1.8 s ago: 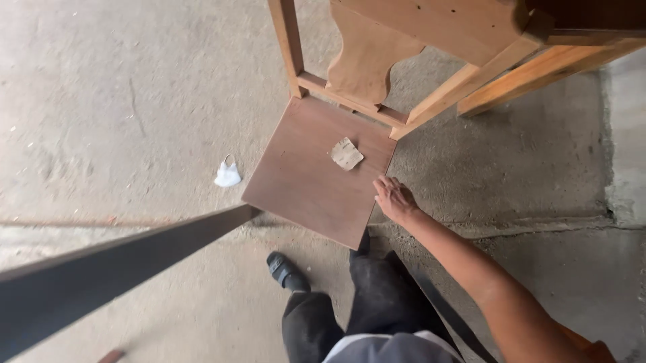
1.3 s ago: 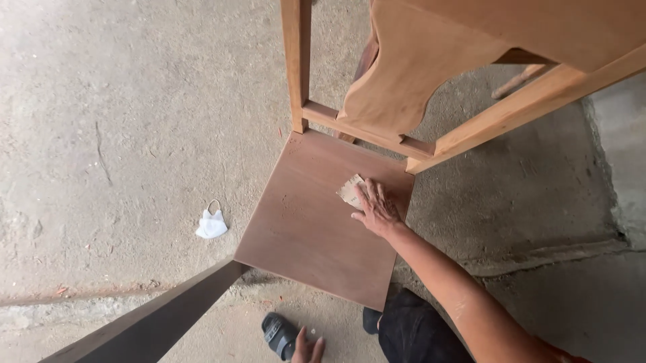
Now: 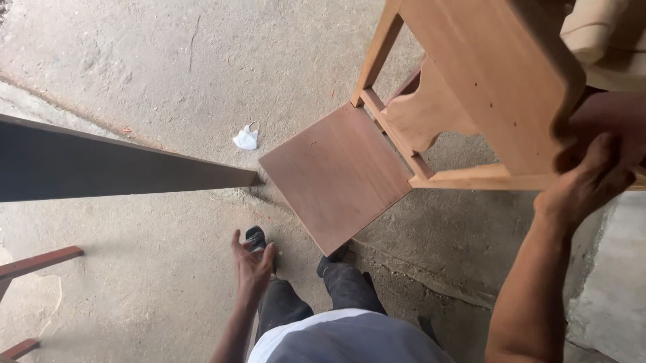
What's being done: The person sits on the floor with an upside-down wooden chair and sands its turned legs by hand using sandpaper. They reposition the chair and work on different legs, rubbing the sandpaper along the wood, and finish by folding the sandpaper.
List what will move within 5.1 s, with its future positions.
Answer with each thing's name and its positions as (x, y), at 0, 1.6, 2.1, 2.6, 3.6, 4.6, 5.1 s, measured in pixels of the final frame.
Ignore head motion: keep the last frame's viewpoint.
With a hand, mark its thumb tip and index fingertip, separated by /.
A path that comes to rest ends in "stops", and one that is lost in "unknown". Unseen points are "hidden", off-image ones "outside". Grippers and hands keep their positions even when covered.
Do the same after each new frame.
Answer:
wooden chair with turned legs: (365, 161) hidden hidden (309, 122) outside (113, 95) (113, 95)
piece of sandpaper: (611, 119) hidden hidden outside (441, 79) (242, 41) (216, 4)
white face mask: (245, 138) (245, 138) (245, 138) (245, 138) (245, 138) (234, 119) (236, 115)
left hand: (274, 245)/(237, 230) (187, 222)/(151, 236) (289, 231)/(250, 221) (259, 206)/(241, 199) (272, 104)/(262, 100) (225, 125)/(207, 120) (230, 122)/(202, 119)

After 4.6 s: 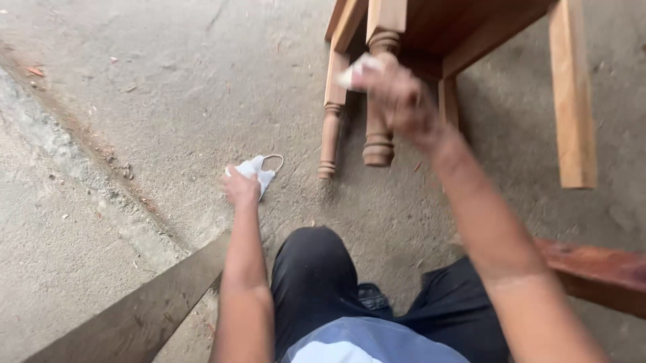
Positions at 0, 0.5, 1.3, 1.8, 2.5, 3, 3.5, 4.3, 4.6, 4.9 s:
wooden chair with turned legs: (449, 30) (449, 30) (449, 30) (449, 30) (449, 30) (449, 30) (449, 30) outside outside outside
piece of sandpaper: (361, 73) (348, 12) (438, 76) (435, 75) (432, 100) (429, 117) (435, 113) (427, 121) (467, 55) (462, 87)
white face mask: (252, 173) (255, 167) (320, 55) (398, 95) outside hidden hidden hidden hidden hidden
left hand: (252, 179)/(225, 168) (259, 177)/(218, 164) (268, 68)/(267, 55) (342, 76)/(347, 74) (307, 353)/(315, 322) outside unknown
right hand: (374, 88)/(358, 76) (360, 31)/(346, 28) (445, 74)/(443, 56) (441, 79)/(443, 62) (191, 107)/(185, 109) (261, 74)/(259, 85) (444, 116)/(457, 83) (440, 118)/(442, 87) (484, 59)/(475, 69) (449, 90)/(445, 67)

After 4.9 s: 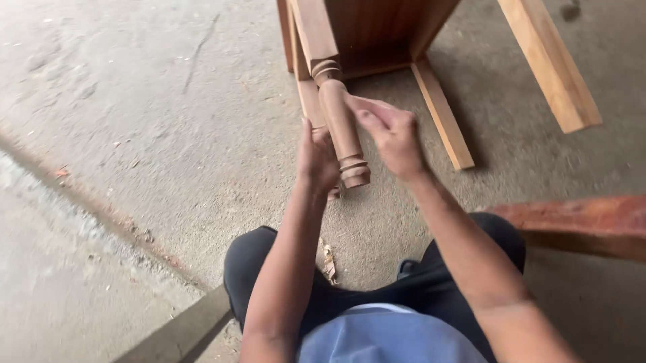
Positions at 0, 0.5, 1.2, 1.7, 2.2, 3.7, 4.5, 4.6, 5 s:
wooden chair with turned legs: (373, 25) (359, 8) outside (354, 2) (355, 5) (363, 12) stops
piece of sandpaper: (368, 109) (348, 138) (324, 103) (311, 101) (312, 93) (322, 83) (329, 140) (326, 101) (332, 139)
left hand: (307, 119)/(351, 115) (308, 90)/(339, 95) (303, 93)/(331, 86) (298, 98)/(330, 79) (304, 100)/(332, 81) (308, 103)/(336, 83) (307, 107)/(344, 90) stops
right hand: (357, 115)/(349, 95) (345, 133)/(343, 116) (331, 117)/(325, 106) (317, 116)/(308, 111) (309, 116)/(303, 110) (314, 100)/(309, 98) (333, 148)/(322, 141) (325, 114)/(315, 111) (344, 144)/(327, 136)

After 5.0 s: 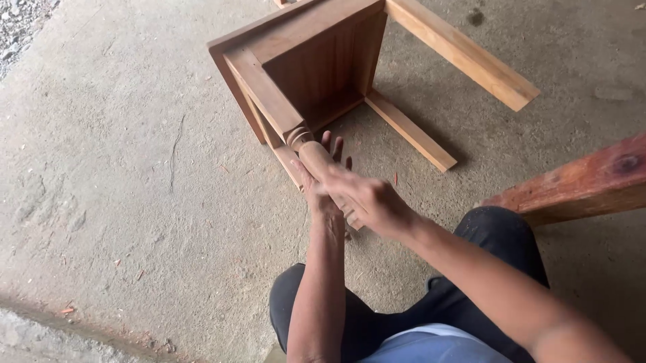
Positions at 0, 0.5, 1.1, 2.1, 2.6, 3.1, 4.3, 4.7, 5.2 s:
wooden chair with turned legs: (313, 73) (316, 74) (312, 71) (321, 71) (317, 83) (317, 83) (319, 101) stops
piece of sandpaper: (328, 186) (331, 181) (377, 201) (387, 219) (361, 204) (378, 203) (326, 232) (319, 247) (330, 223)
left hand: (292, 162)/(316, 137) (292, 166)/(318, 140) (292, 157)/(322, 138) (300, 156)/(327, 138) (343, 190)/(349, 199) (249, 195)/(249, 185) (298, 169)/(307, 160) stops
right hand: (339, 186)/(322, 184) (334, 185)/(322, 174) (383, 215)/(373, 197) (394, 223)/(380, 207) (360, 217)/(349, 177) (372, 211)/(368, 205) (322, 239)/(336, 223) (313, 248)/(335, 231) (323, 244)/(331, 217)

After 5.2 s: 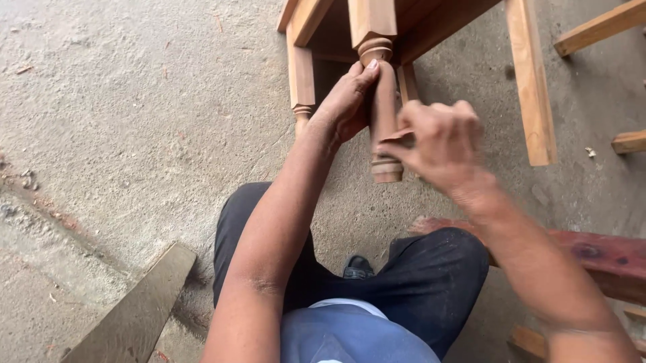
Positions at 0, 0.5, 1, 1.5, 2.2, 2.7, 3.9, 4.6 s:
wooden chair with turned legs: (409, 18) (408, 13) (404, 14) (402, 21) (400, 21) (401, 23) (404, 26) (404, 31)
piece of sandpaper: (397, 137) (380, 141) (377, 146) (397, 138) (364, 155) (394, 146) (367, 166) (400, 163)
right hand: (373, 154)/(402, 132) (369, 152)/(396, 131) (364, 149)/(398, 140) (372, 149)/(406, 135) (352, 152)/(384, 141) (359, 157)/(395, 144) (357, 164)/(387, 151) (372, 160)/(401, 152)

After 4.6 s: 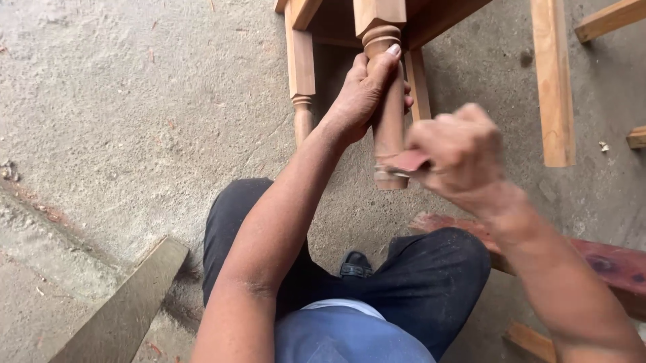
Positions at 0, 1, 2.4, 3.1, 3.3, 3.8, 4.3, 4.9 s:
wooden chair with turned legs: (412, 12) (400, 26) (405, 25) (398, 25) (398, 28) (407, 26) (404, 30) (401, 29)
piece of sandpaper: (408, 162) (401, 188) (399, 176) (374, 168) (390, 162) (386, 157) (380, 169) (366, 172)
right hand: (378, 159)/(409, 151) (367, 185)/(408, 178) (369, 178)/(412, 168) (367, 171)/(384, 155) (371, 156)/(395, 153) (381, 147)/(403, 145) (358, 171)/(391, 159) (373, 158)/(383, 154)

